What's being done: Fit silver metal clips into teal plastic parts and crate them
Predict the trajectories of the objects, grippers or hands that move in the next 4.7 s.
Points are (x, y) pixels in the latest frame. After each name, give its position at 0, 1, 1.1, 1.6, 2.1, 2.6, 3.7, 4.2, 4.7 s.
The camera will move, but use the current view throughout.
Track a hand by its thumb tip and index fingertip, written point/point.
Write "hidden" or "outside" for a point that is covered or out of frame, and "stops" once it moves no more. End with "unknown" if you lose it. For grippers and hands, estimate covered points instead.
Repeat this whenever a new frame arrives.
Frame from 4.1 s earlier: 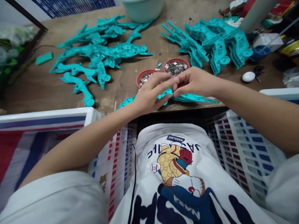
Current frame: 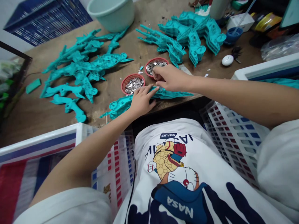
teal plastic bow-shaped part: (153, 93) (153, 94) (153, 94) (152, 94) (144, 98) stops
thin metal hand tool: (159, 83) (159, 83) (167, 83) hidden hidden hidden hidden hidden hidden
left hand: (154, 101)/(158, 88) (154, 101)/(157, 89) (154, 101)/(157, 89) (156, 102)/(154, 86) (128, 107)/(125, 94) (129, 113)/(123, 105) (131, 110)/(127, 102) (129, 110)/(125, 103) (128, 108)/(123, 101)
right hand: (157, 83)/(154, 80) (172, 80)/(169, 79) (166, 83)/(163, 82) (163, 88)/(164, 91) (160, 92)/(155, 87) (161, 98)/(154, 88) (162, 99)/(154, 87) stops

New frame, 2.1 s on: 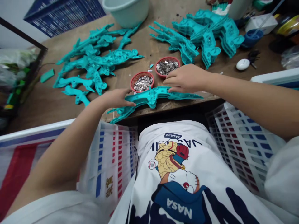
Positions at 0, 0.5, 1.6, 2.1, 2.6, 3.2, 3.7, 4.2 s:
teal plastic bow-shaped part: (152, 96) (152, 96) (152, 96) (152, 97) (152, 97) (151, 98) (153, 99) (159, 108)
left hand: (136, 104)/(133, 91) (136, 110)/(131, 102) (138, 108)/(134, 99) (136, 107)/(133, 99) (135, 105)/(131, 98) (139, 110)/(135, 102) (141, 108)/(139, 101) (143, 111)/(147, 103)
right hand: (169, 91)/(164, 86) (169, 98)/(162, 87) (170, 99)/(162, 86) (170, 99)/(163, 85) (170, 98)/(163, 84) (170, 100)/(159, 87) (167, 102)/(153, 89) (161, 107)/(151, 111)

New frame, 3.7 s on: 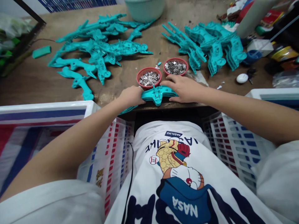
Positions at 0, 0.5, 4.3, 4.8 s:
teal plastic bow-shaped part: (157, 95) (161, 104) outside hidden
left hand: (144, 102)/(142, 95) (145, 105)/(150, 98) unknown
right hand: (171, 100)/(160, 85) (164, 104)/(153, 106) outside unknown

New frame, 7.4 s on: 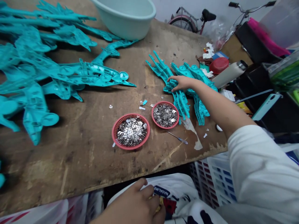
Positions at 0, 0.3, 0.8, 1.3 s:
left hand: (161, 213)/(155, 212) (161, 215)/(155, 213) (160, 218)/(158, 215) (160, 222)/(158, 214)

